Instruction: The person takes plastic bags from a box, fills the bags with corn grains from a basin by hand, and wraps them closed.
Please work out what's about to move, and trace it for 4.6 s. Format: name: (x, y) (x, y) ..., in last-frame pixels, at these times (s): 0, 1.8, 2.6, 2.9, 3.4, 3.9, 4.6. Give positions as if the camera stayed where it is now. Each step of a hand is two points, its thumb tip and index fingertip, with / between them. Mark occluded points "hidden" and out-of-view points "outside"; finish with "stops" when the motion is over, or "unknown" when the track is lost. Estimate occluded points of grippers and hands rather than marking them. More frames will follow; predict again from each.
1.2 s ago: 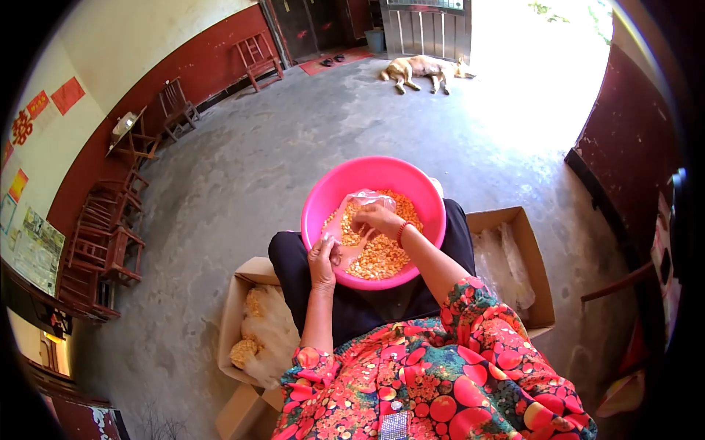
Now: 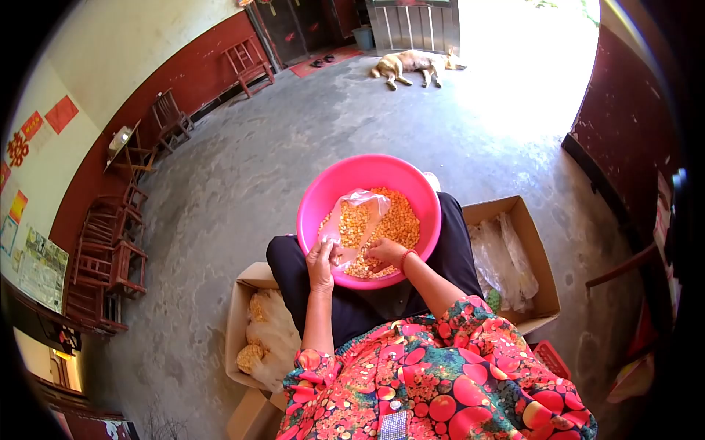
right hand: (365, 254)/(365, 256) (364, 266)/(361, 261) (388, 251)/(390, 246) (374, 273)/(376, 270) (366, 253)/(365, 256) (358, 229)/(357, 223) (361, 273)/(363, 269)

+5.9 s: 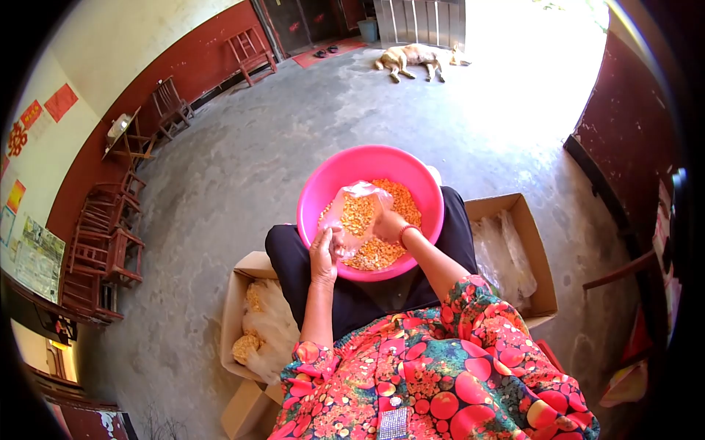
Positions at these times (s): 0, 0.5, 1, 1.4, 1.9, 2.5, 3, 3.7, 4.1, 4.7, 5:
clear plastic bag of corn: (357, 214) (358, 213) (358, 214) (354, 216) (357, 215) (360, 214) (353, 215) (345, 219) (350, 216) (352, 228) (360, 237)
right hand: (376, 230)/(377, 230) (356, 268)/(360, 264) (365, 253)/(364, 257) (363, 216)/(361, 212) (378, 251)/(382, 250) (360, 263)/(363, 261) (367, 243)/(366, 245) (389, 236)/(388, 235) (384, 212)/(376, 204) (401, 195)/(394, 192) (412, 209)/(404, 204)

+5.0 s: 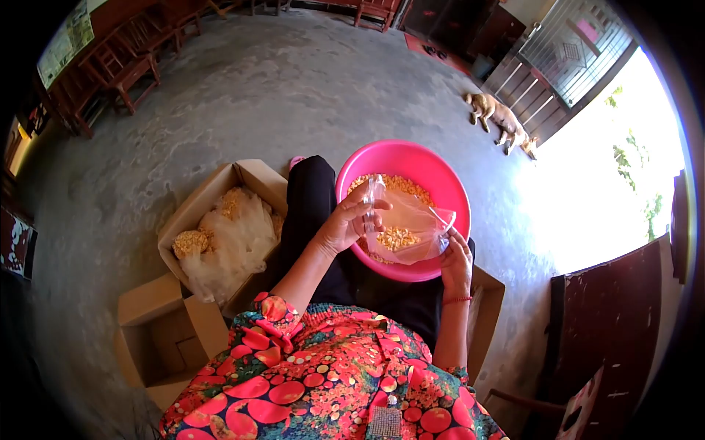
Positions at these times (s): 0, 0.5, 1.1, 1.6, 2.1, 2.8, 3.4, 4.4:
clear plastic bag of corn: (402, 229) (401, 242) (387, 246) (406, 248) (411, 249) (398, 251) (400, 251) (414, 253)
left hand: (370, 204)/(377, 180) (374, 209)/(380, 203) (383, 223)/(387, 220) (387, 246)/(384, 243) (391, 256)/(386, 253) (390, 229)/(381, 235) (390, 237)/(387, 237) (388, 257)/(386, 256)
right hand: (452, 239)/(448, 230) (450, 259)/(449, 251) (404, 249)/(404, 253) (425, 207)/(421, 202) (367, 219)/(376, 209) (422, 202)/(416, 202) (409, 238)/(406, 243) (361, 218)/(361, 218)

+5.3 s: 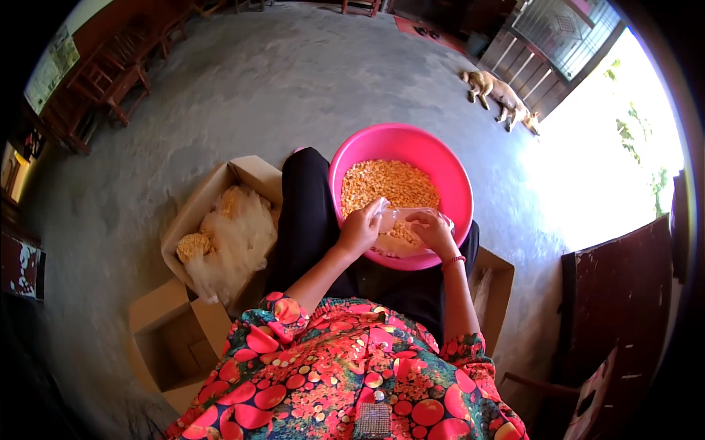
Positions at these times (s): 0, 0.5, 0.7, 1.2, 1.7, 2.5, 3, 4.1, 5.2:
clear plastic bag of corn: (401, 232) (408, 232) (407, 231) (428, 221) (399, 230) (404, 229) (405, 228) (408, 235) (399, 220)
left hand: (379, 215)/(380, 197) (383, 218)/(384, 209) (374, 204)/(376, 204) (401, 174)/(406, 171) (406, 253)/(409, 236) (391, 241)/(392, 227) (390, 237)/(395, 227) (420, 260)/(432, 229) (390, 241)/(392, 227)
right hand: (416, 225)/(412, 219) (443, 234)/(443, 232) (448, 229)/(447, 234) (470, 204)/(461, 207) (418, 235)/(409, 234) (385, 252)/(391, 230) (378, 254)/(391, 231) (387, 237)/(388, 229) (364, 209)/(362, 197)

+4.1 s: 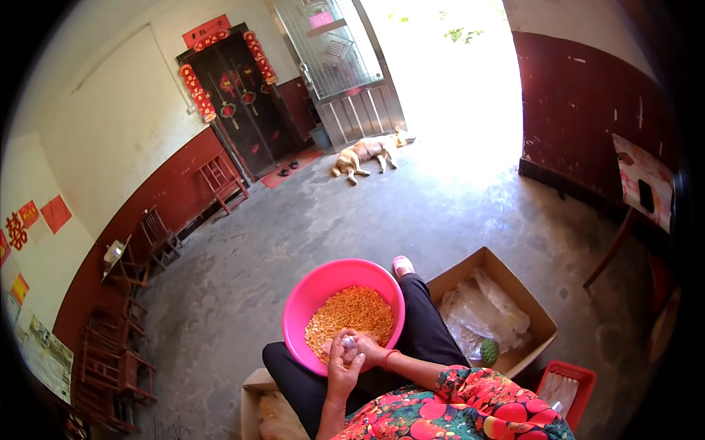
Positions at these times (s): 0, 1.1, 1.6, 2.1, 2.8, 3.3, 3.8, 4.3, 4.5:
clear plastic bag of corn: (348, 345) (346, 338) (337, 340) (336, 347) (368, 328) (359, 341) (358, 342) (363, 335) (362, 335)
left hand: (361, 354)/(347, 333) (357, 353)/(354, 343) (323, 336)/(334, 332) (337, 341)/(343, 334) (355, 323)/(352, 311) (334, 330)/(353, 327) (342, 333)/(352, 331) (372, 341)/(358, 324) (368, 338)/(357, 326)
right hand: (344, 356)/(343, 351) (312, 356)/(306, 351) (323, 356)/(312, 337) (346, 365)/(343, 331) (354, 325)/(354, 329) (352, 324)/(350, 333) (354, 331)/(348, 328) (361, 323)/(357, 320) (358, 323)/(355, 324)

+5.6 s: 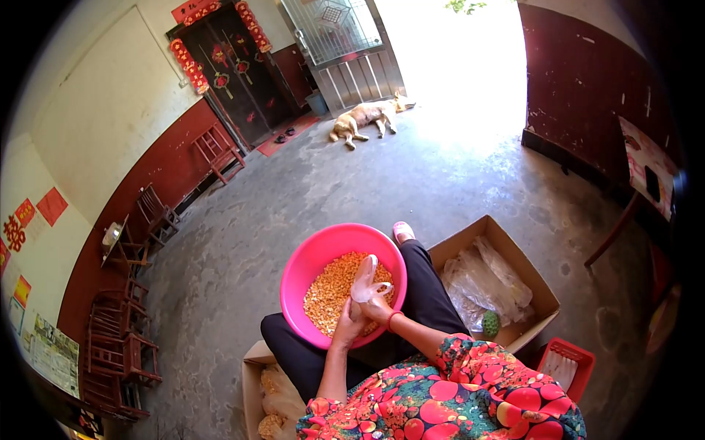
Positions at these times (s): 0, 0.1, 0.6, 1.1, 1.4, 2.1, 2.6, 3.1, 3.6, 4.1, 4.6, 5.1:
clear plastic bag of corn: (361, 306) (361, 305) (350, 312) (359, 305) (361, 307) (356, 311) (354, 321) (354, 323) (345, 327) (266, 356) (261, 419) (265, 411)
left hand: (371, 314)/(355, 294) (374, 317)/(357, 292) (376, 328)/(368, 306) (367, 315)/(366, 309) (363, 310)/(367, 307) (348, 310)/(350, 312) (336, 309)/(341, 316) (336, 308)/(342, 313) (324, 314)/(330, 319) (223, 351)/(234, 357) (235, 412)/(240, 413) (237, 406)/(239, 405)
right hand: (356, 300)/(354, 297) (356, 302)/(354, 300) (350, 318)/(344, 310) (350, 305)/(349, 307) (356, 293)/(353, 299) (358, 294)/(357, 288) (355, 303)/(352, 295) (352, 308)/(352, 309) (354, 309)/(353, 309) (355, 312)/(354, 314) (355, 316)/(353, 318) (357, 319)/(355, 319)

